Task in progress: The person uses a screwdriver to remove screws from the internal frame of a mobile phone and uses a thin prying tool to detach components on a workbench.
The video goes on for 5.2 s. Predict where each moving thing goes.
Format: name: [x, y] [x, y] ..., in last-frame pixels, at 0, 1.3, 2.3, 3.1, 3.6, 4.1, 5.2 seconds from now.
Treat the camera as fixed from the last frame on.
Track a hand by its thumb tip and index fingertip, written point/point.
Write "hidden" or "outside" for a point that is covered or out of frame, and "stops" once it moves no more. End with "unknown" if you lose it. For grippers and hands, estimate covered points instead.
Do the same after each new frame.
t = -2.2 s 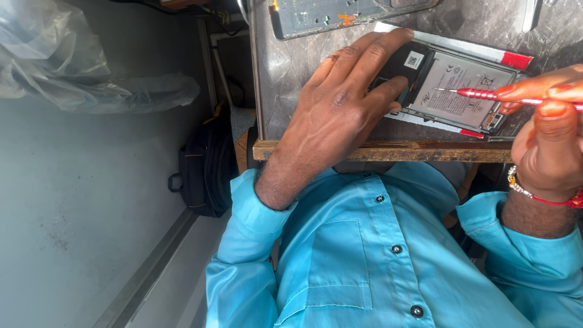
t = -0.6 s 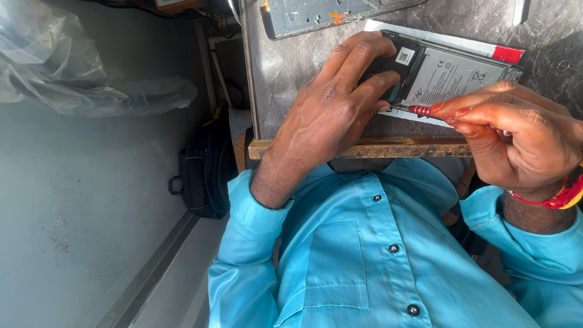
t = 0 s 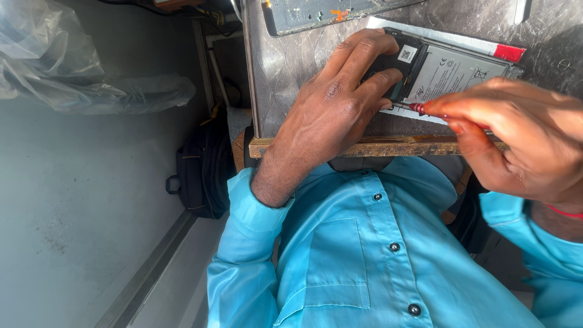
red precision screwdriver: [439, 114] [413, 104] [412, 105] [446, 106] [468, 106] [485, 104] [469, 116]
left hand: [387, 104]/[394, 75] [388, 100]/[396, 75] [388, 101]/[397, 73] [386, 103]/[394, 74] [388, 121]/[403, 76] [328, 72]/[358, 55] [381, 121]/[409, 31]
right hand: [449, 111]/[448, 103] [426, 135]/[443, 108] [453, 139]/[434, 114] [439, 136]/[420, 112] [463, 117]/[478, 100] [481, 109]/[494, 103] [477, 121]/[490, 113]

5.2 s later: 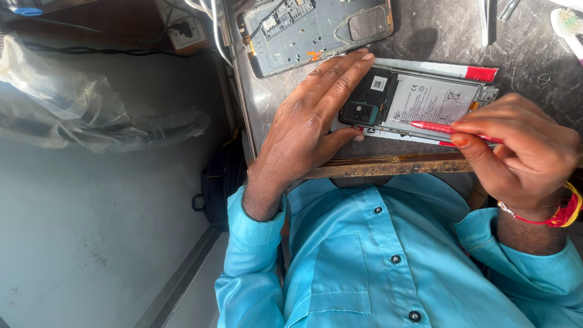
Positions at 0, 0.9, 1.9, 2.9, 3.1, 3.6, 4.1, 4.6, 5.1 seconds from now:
red precision screwdriver: [448, 129] [435, 125] [433, 126] [430, 131] [431, 131] [428, 132] [427, 130] [447, 93] [442, 92]
left hand: [363, 139]/[371, 61] [365, 136]/[368, 65] [354, 140]/[351, 55] [352, 131]/[340, 57] [353, 132]/[343, 57] [360, 133]/[352, 47] [358, 133]/[351, 42] [363, 135]/[357, 42] [366, 137]/[362, 44]
right hand: [457, 133]/[468, 125] [441, 127]/[446, 121] [438, 129]/[447, 123] [440, 136]/[448, 131] [441, 138]/[449, 131] [435, 137]/[443, 127] [436, 133]/[442, 126] [457, 99]/[458, 82] [444, 99]/[447, 84]

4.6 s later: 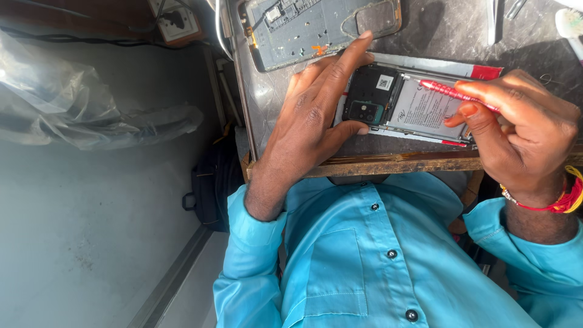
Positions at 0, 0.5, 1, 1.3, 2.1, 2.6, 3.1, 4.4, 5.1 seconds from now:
red precision screwdriver: [454, 93] [449, 92] [471, 92] [459, 91] [455, 96] [462, 96] [457, 97] [463, 111] [511, 80]
left hand: [366, 135]/[366, 39] [369, 137]/[370, 42] [376, 137]/[390, 83] [379, 139]/[388, 71] [374, 141]/[388, 59] [375, 141]/[386, 53] [361, 137]/[376, 39] [358, 127]/[340, 28] [326, 97]/[320, 39]
right hand: [463, 100]/[465, 83] [451, 99]/[454, 84] [475, 96]/[481, 87] [465, 94]/[472, 88] [456, 99]/[463, 89] [463, 99]/[463, 88] [468, 102]/[463, 94] [476, 116]/[470, 113] [531, 101]/[519, 111]

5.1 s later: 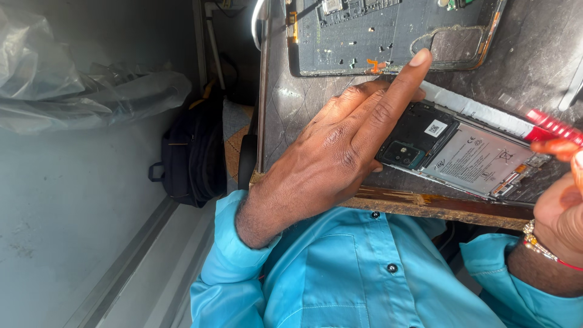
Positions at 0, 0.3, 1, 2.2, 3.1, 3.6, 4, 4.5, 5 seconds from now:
red precision screwdriver: [560, 128] [571, 94] outside [524, 169] [502, 134] [484, 125] [472, 118] [481, 123] [486, 124]
left hand: [371, 127]/[410, 74] [371, 133]/[418, 75] [388, 170]/[446, 111] [414, 182]/[446, 115] [417, 186]/[450, 116] [412, 181]/[450, 113] [410, 179]/[447, 111] [412, 181]/[452, 113] [413, 180]/[452, 112]
right hand: [575, 159]/[557, 165] [576, 139]/[568, 128] outside [526, 191]/[554, 170] [502, 140]/[530, 144] [484, 156]/[511, 140] [489, 145]/[523, 118] [491, 153]/[515, 121] [509, 154]/[518, 115]

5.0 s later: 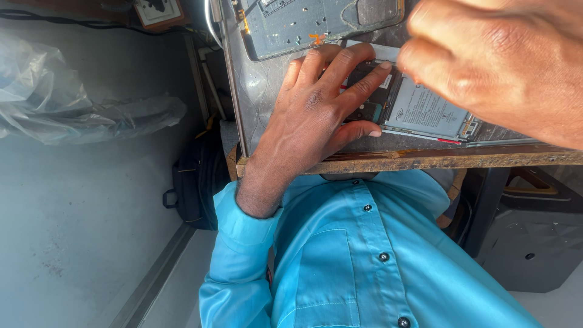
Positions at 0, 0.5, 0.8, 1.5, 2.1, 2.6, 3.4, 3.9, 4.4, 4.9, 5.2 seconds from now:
red precision screwdriver: [408, 67] [409, 65] [413, 65] [502, 59] [459, 77] [454, 82] [419, 67] [482, 65] [471, 86] [470, 84] [467, 85]
right hand: [432, 86]/[427, 52] [440, 76]/[435, 42] [414, 90]/[432, 61] [484, 70]/[498, 61] [459, 80]/[468, 76] [452, 87]/[463, 78] [430, 90]/[441, 61] [460, 75]/[483, 57] [470, 87]/[484, 86] [468, 92]/[483, 88] [465, 92]/[482, 92]

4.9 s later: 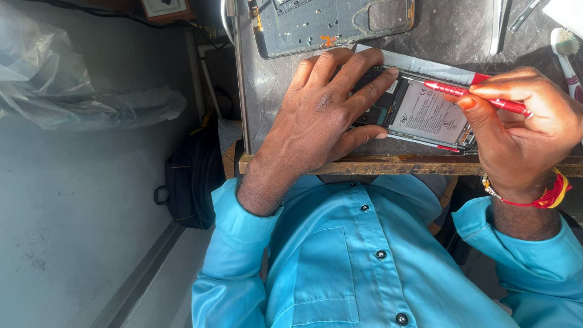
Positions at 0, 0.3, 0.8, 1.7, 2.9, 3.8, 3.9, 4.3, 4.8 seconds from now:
red precision screwdriver: [468, 95] [466, 95] [465, 94] [465, 96] [464, 98] [455, 105] [457, 104] [476, 94] [517, 88]
left hand: [383, 138]/[392, 73] [382, 138]/[391, 74] [382, 138]/[391, 74] [382, 137]/[391, 72] [382, 138]/[389, 74] [388, 114]/[395, 72] [389, 105]/[402, 73] [287, 38]/[289, 13] [349, 139]/[346, 80]
right hand: [467, 102]/[481, 98] [464, 101]/[479, 102] [461, 97]/[476, 95] [464, 104]/[477, 102] [466, 106]/[479, 107] [456, 108]/[473, 105] [456, 109]/[473, 106] [479, 99]/[491, 97] [521, 95]/[537, 91]

